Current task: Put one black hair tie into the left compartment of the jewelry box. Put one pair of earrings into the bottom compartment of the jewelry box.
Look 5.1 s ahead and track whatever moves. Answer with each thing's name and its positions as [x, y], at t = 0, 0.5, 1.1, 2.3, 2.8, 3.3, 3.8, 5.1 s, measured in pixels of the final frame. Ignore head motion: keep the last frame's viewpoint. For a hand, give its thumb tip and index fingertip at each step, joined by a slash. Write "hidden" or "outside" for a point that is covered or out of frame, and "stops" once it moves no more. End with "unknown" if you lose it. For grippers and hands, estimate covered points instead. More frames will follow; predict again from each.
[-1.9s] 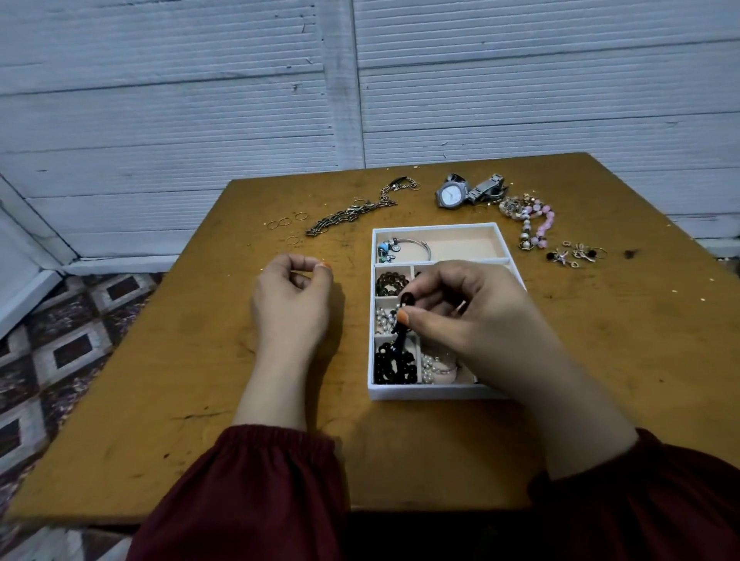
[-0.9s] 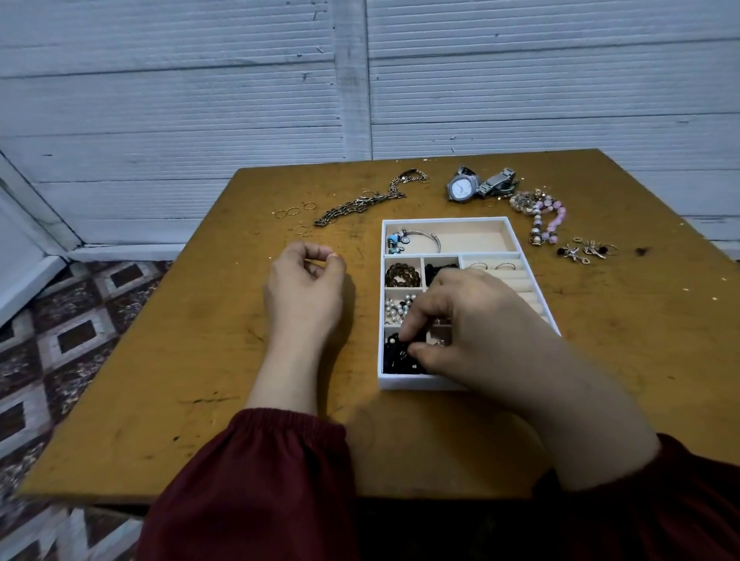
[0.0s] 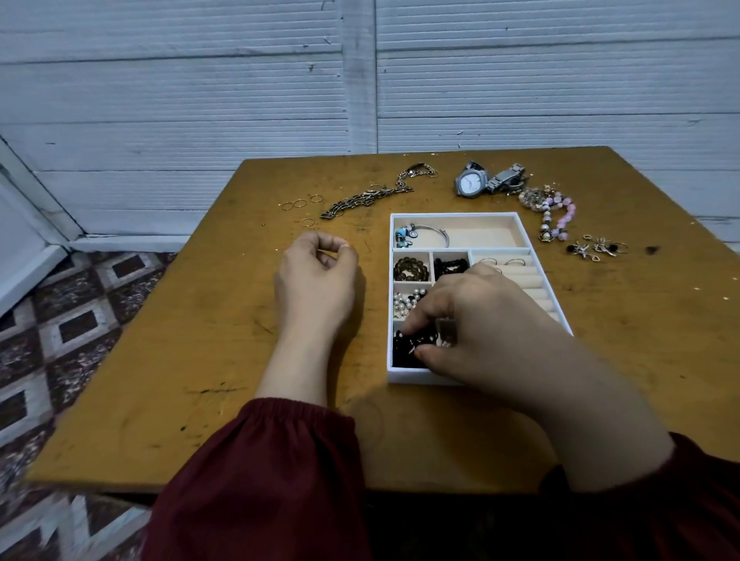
left hand: [345, 244]/[348, 249] [345, 244]/[349, 251] [345, 243]/[350, 249] [346, 244]/[350, 249] [346, 244]/[351, 248] [407, 230]/[406, 235] [556, 215]/[559, 215] [575, 224]/[580, 227]
right hand: [407, 341]/[389, 321] [424, 318]/[408, 317] [390, 331]/[385, 317] [429, 326]/[429, 334] [439, 302]/[437, 307] [495, 265]/[490, 258] [623, 251]/[612, 239] [626, 224]/[626, 228]

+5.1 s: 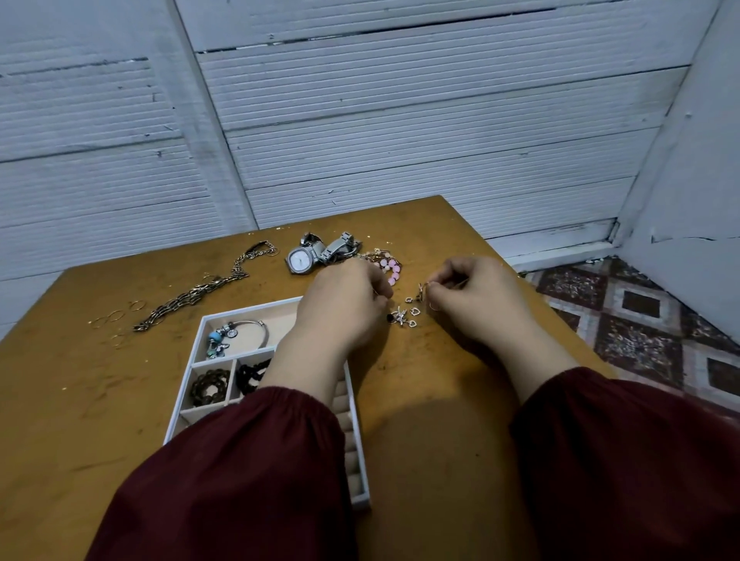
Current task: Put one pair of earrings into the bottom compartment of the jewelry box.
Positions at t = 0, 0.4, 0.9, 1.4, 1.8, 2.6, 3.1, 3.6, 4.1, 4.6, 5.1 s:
silver dangling earring with black bead: [417, 297] [430, 287] [429, 287] [425, 287] [424, 294] [344, 341] [142, 453] [93, 507] outside [174, 559] [191, 544]
silver dangling earring with black bead: [399, 317] [414, 315] [402, 307] [391, 291] [381, 288] [261, 339] [123, 402] [83, 447] [119, 430] [131, 428] [120, 433]
left hand: [383, 294]/[390, 296] [417, 301]/[396, 288] [399, 289]/[391, 300] [385, 261]/[387, 274] [378, 268]/[379, 274] [256, 293]/[250, 306] [122, 347]/[109, 370] [88, 385]/[72, 414] [115, 377]/[110, 402] [128, 380]/[122, 403] [122, 378]/[111, 409]
right hand: [429, 286]/[430, 290] [440, 266]/[439, 271] [437, 257]/[437, 264] [430, 259]/[432, 263] [425, 269]/[425, 270] [355, 295]/[356, 293] [214, 351]/[204, 362] [183, 402]/[167, 420] [179, 465]/[192, 458] [219, 472]/[228, 491] [230, 464]/[238, 477]

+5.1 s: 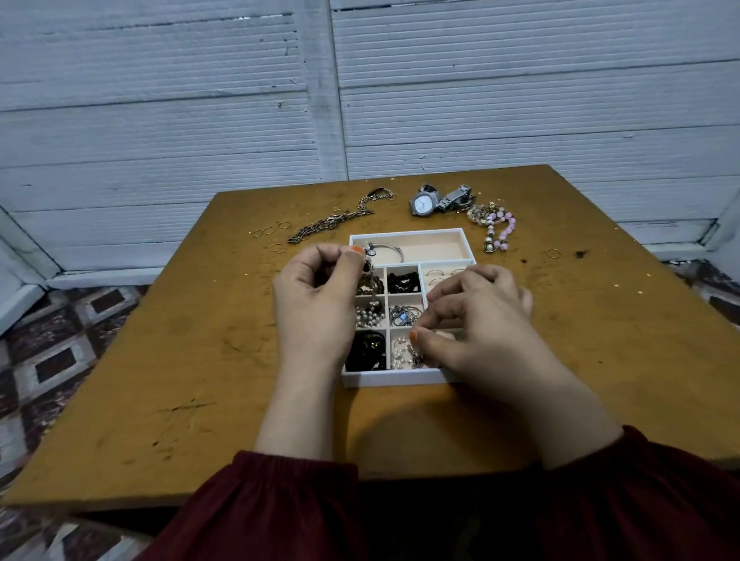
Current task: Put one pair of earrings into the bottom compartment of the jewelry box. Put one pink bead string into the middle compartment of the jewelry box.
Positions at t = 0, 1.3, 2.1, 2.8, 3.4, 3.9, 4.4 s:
silver dangling earring with black bead: [369, 275] [408, 324] [410, 350] [419, 354] [412, 352] hidden hidden
left hand: [357, 245]/[361, 259] [412, 290]/[411, 290] [404, 321]/[404, 331] [419, 326]/[402, 337] [411, 297]/[399, 314] [481, 283]/[472, 267] [521, 233]/[538, 232]
right hand: [408, 329]/[415, 337] [510, 303]/[501, 291] [504, 307]/[494, 296] [504, 308]/[496, 297] [502, 309]/[497, 297] [512, 294]/[509, 283] [578, 246]/[567, 236]

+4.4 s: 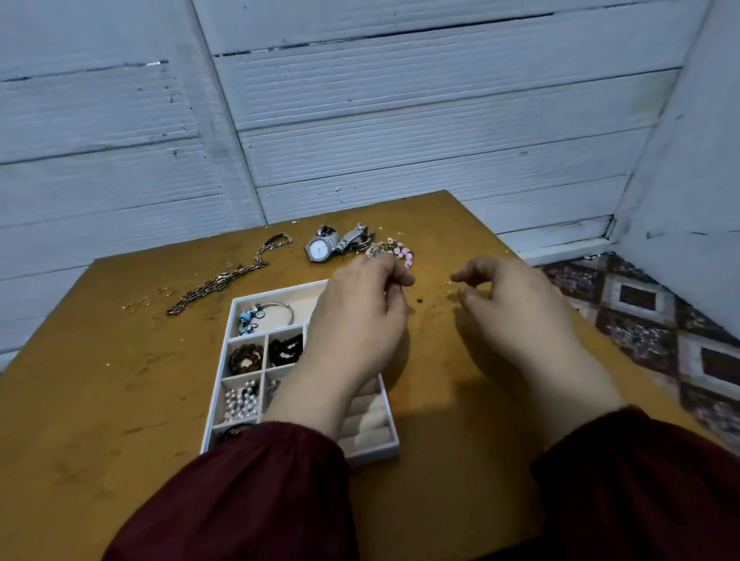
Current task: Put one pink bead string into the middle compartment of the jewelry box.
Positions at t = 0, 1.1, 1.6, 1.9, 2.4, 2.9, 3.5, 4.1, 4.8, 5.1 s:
pink bead bracelet: [402, 254] [398, 264] [399, 262] [402, 263] [385, 243] [301, 257] [222, 303] [232, 310] [232, 313] [238, 315]
thin gold ring: [451, 286] [449, 283] [446, 282] [442, 278] [436, 279] [403, 284] [341, 328] [349, 335] stops
left hand: [396, 282]/[413, 278] [393, 260]/[369, 259] [382, 261]/[375, 262] [390, 234]/[386, 249] [374, 210]/[380, 225] [279, 221]/[290, 235] [197, 279]/[205, 282] [207, 289]/[212, 290] stops
right hand: [461, 284]/[450, 273] [448, 274]/[452, 273] [451, 269]/[444, 272] [444, 272]/[448, 273] [434, 274]/[438, 273] [405, 284]/[407, 278] [334, 320]/[331, 306] [351, 324]/[342, 326] [359, 326]/[341, 331] [358, 328]/[340, 334]

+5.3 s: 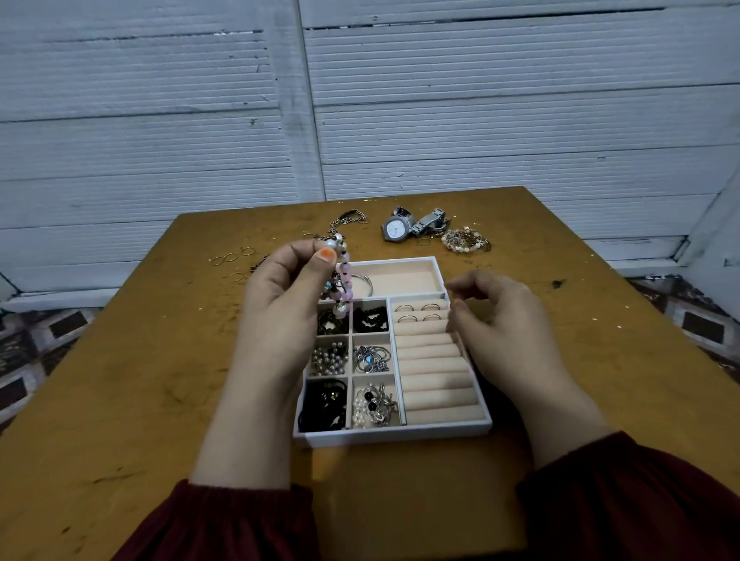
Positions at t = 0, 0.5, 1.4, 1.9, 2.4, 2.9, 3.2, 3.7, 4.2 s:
pink bead bracelet: [339, 278] [348, 291] [372, 339] [375, 343] [377, 351] stops
left hand: [332, 248]/[341, 250] [344, 260]/[350, 268] [376, 298]/[377, 296] [364, 316]/[366, 324] [369, 327]/[367, 335] [363, 324]/[380, 303] [364, 349]/[392, 337] [385, 348]/[382, 341] [373, 339]/[383, 335]
right hand: [451, 300]/[439, 285] [468, 308]/[471, 283] [460, 311]/[467, 284] stops

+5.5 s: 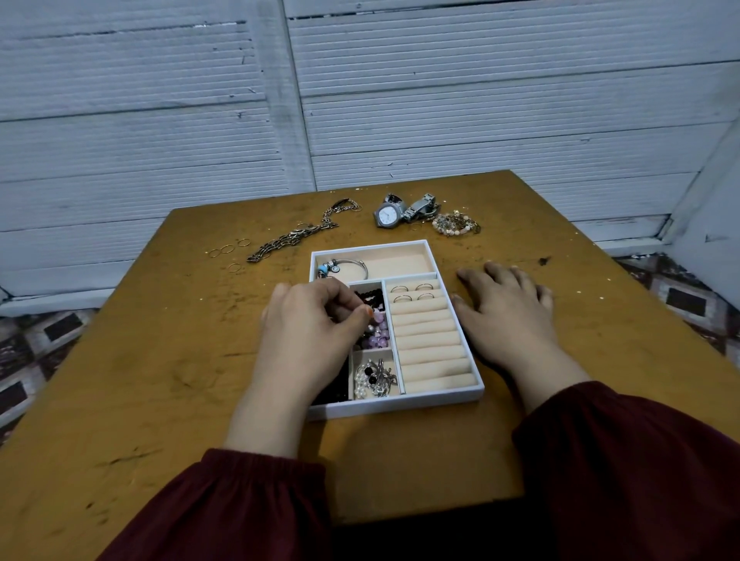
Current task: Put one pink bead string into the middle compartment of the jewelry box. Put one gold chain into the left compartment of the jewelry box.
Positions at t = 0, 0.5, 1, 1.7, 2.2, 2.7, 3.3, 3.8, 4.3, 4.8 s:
left hand: [369, 303]/[364, 310] [367, 304]/[366, 320] [374, 324]/[363, 327] [358, 293]/[357, 306] [426, 263]/[430, 267] [458, 227]/[465, 225] [444, 208]/[444, 207] [442, 211]/[438, 209] [443, 211]/[440, 210] [443, 197]/[444, 201]
right hand: [451, 290]/[459, 264] [452, 290]/[459, 267] [452, 290]/[460, 265] [452, 290]/[460, 265] [464, 272]/[466, 258] [485, 238]/[485, 222] [481, 221]/[476, 208] [483, 221]/[477, 207] [487, 220]/[485, 209] [478, 216]/[477, 216]

